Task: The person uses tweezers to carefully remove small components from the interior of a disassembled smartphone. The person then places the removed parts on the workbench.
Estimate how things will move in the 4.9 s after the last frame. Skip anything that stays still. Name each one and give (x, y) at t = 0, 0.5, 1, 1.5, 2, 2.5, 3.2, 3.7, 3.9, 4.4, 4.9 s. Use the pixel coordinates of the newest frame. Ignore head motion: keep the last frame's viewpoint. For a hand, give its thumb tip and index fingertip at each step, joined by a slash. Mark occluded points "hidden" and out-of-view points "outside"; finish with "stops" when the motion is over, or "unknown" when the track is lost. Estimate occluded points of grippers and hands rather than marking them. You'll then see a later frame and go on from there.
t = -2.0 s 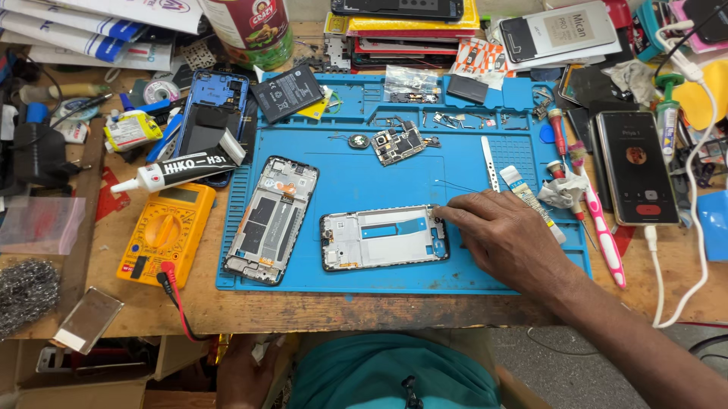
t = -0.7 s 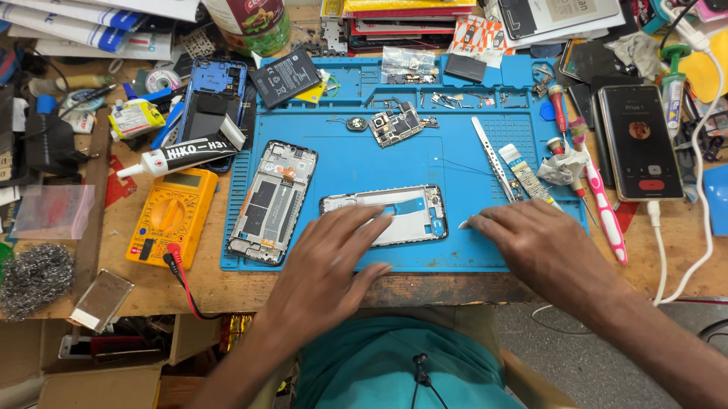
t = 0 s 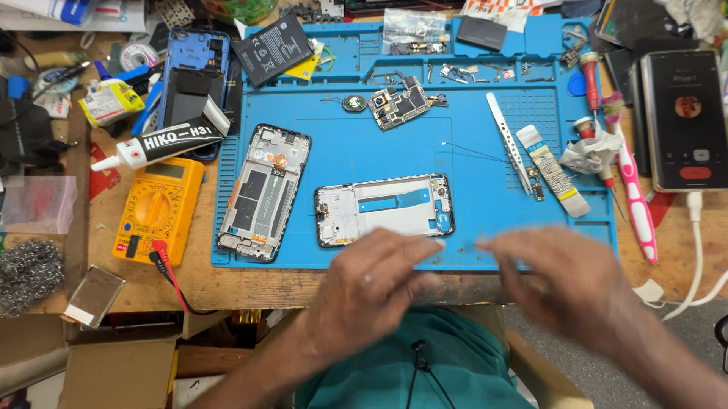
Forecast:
white smartphone mid-frame with black rim: (384, 210) (384, 210) (379, 213) (379, 213) (380, 217) (378, 217) stops
small metal scalpel blade: (466, 259) (455, 295) (458, 274) (460, 254) (463, 236) (450, 227) (451, 227) (447, 230) (449, 226) (445, 228) (442, 232)
left hand: (440, 281)/(439, 247) (440, 295)/(436, 282) (412, 253)/(414, 200) (415, 252)/(407, 198) (414, 257)/(409, 199) stops
right hand: (501, 263)/(487, 243) (483, 301)/(486, 291) (495, 245)/(491, 228) (480, 222)/(476, 209) (479, 253)/(473, 232) (465, 241)/(459, 223) (464, 237)/(459, 219) (462, 237)/(453, 224) (465, 236)/(454, 218) (457, 234)/(449, 226) (443, 241)/(458, 230)

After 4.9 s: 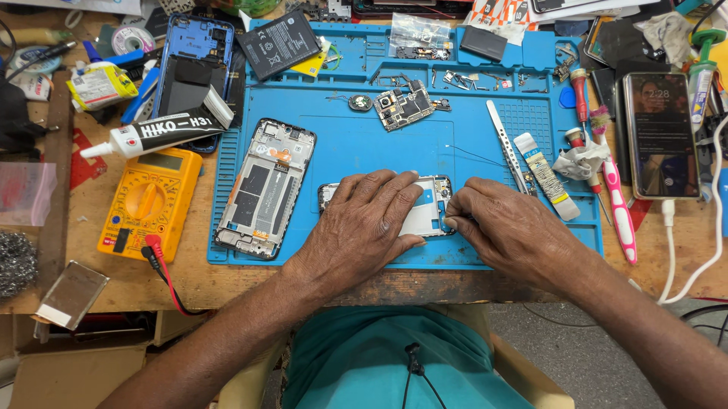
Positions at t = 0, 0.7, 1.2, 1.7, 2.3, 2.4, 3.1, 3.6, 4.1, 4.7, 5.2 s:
small metal scalpel blade: (447, 219) (445, 225) (444, 224) (445, 219) (447, 216) (454, 211) (459, 214) (463, 216) (453, 218) stops
left hand: (421, 245)/(416, 189) (421, 245)/(415, 189) (421, 246)/(415, 189) (420, 245)/(415, 188) (421, 248)/(419, 193) (422, 251)/(425, 202) (426, 241)/(423, 183) (426, 241)/(427, 197) (426, 242)/(425, 197) (425, 242)/(423, 199) (423, 241)/(422, 203)
right hand: (449, 228)/(462, 218) (451, 233)/(460, 222) (451, 232)/(456, 219) (460, 229)/(446, 218) (467, 226)/(450, 216) (473, 220)/(460, 211) (478, 223)/(473, 209) (483, 231)/(469, 214) (478, 241)/(460, 218) (472, 235)/(459, 218) (472, 233)/(459, 216)

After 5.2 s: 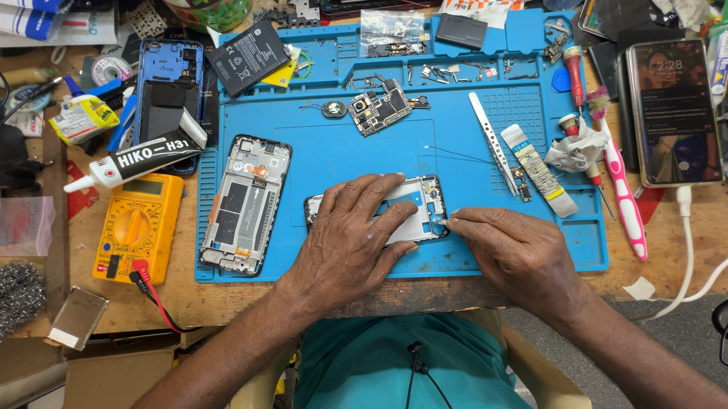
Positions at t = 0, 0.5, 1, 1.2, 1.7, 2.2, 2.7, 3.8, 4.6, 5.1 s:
left hand: (412, 250)/(410, 209) (412, 250)/(409, 211) (411, 251)/(407, 210) (411, 250)/(407, 209) (411, 250)/(406, 209) (412, 248)/(409, 210) (412, 247)/(407, 209) (410, 247)/(406, 210) (421, 235)/(425, 215) (433, 226)/(431, 219)

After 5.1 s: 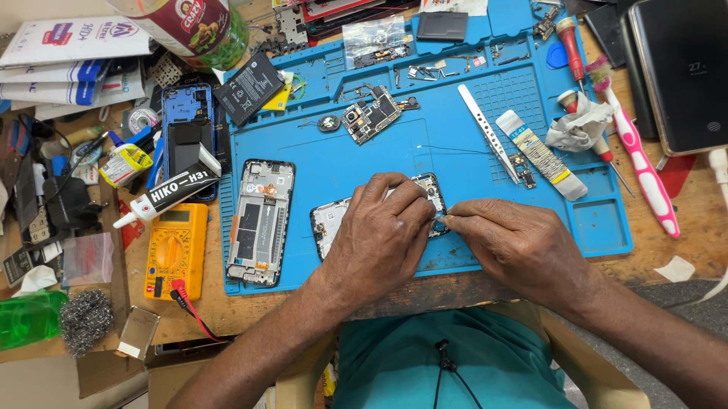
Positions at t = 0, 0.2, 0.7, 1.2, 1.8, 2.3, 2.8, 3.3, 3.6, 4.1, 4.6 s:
left hand: (430, 224)/(427, 217) (429, 224)/(428, 215) (421, 228)/(420, 208) (425, 246)/(418, 212) (424, 244)/(419, 211) (425, 248)/(418, 209) (424, 246)/(415, 212) (423, 247)/(416, 213) (417, 239)/(418, 213) (425, 230)/(424, 217) (409, 225)/(421, 209)

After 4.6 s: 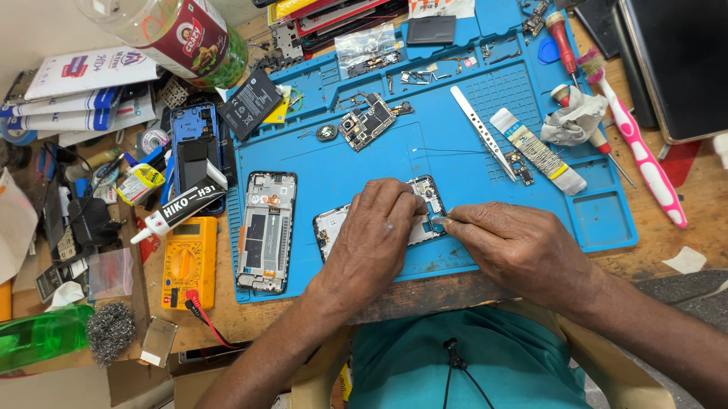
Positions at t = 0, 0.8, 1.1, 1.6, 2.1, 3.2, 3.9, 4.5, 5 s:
left hand: (409, 223)/(419, 207) (417, 230)/(423, 211) (417, 222)/(425, 204) (419, 216)/(420, 207) (418, 214)/(420, 207) (417, 223)/(419, 201) (423, 216)/(427, 205) (426, 208)/(424, 203) (427, 210)/(425, 203)

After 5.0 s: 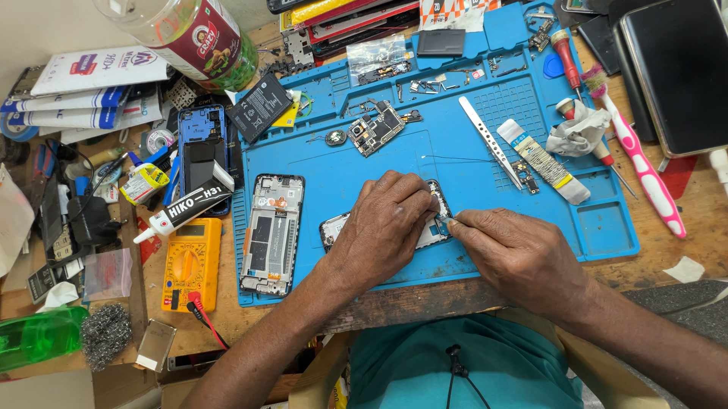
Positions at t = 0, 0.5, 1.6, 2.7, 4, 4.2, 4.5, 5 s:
white smartphone mid-frame with black rim: (388, 224) (389, 223) (391, 223) (392, 222) (389, 220) (391, 222) (375, 233) (363, 235)
small metal scalpel blade: (448, 220) (447, 214) (446, 215) (447, 215) (457, 213) (468, 213) (482, 242) (482, 242)
silver tweezers: (490, 142) (490, 142) (490, 142) (490, 142) (490, 142) (490, 142) (490, 142) (469, 148)
left hand: (434, 217)/(432, 210) (435, 217)/(434, 214) (437, 218)/(435, 215) (438, 218)/(438, 213) (433, 222)/(439, 213) (430, 232)/(438, 209) (412, 260)/(404, 201) (395, 261)/(378, 199)
right hand: (469, 247)/(451, 225) (465, 232)/(454, 214) (460, 227)/(451, 215) (461, 228)/(450, 214) (477, 234)/(466, 216) (486, 234)/(477, 214) (525, 232)/(516, 201) (509, 180)/(504, 149)

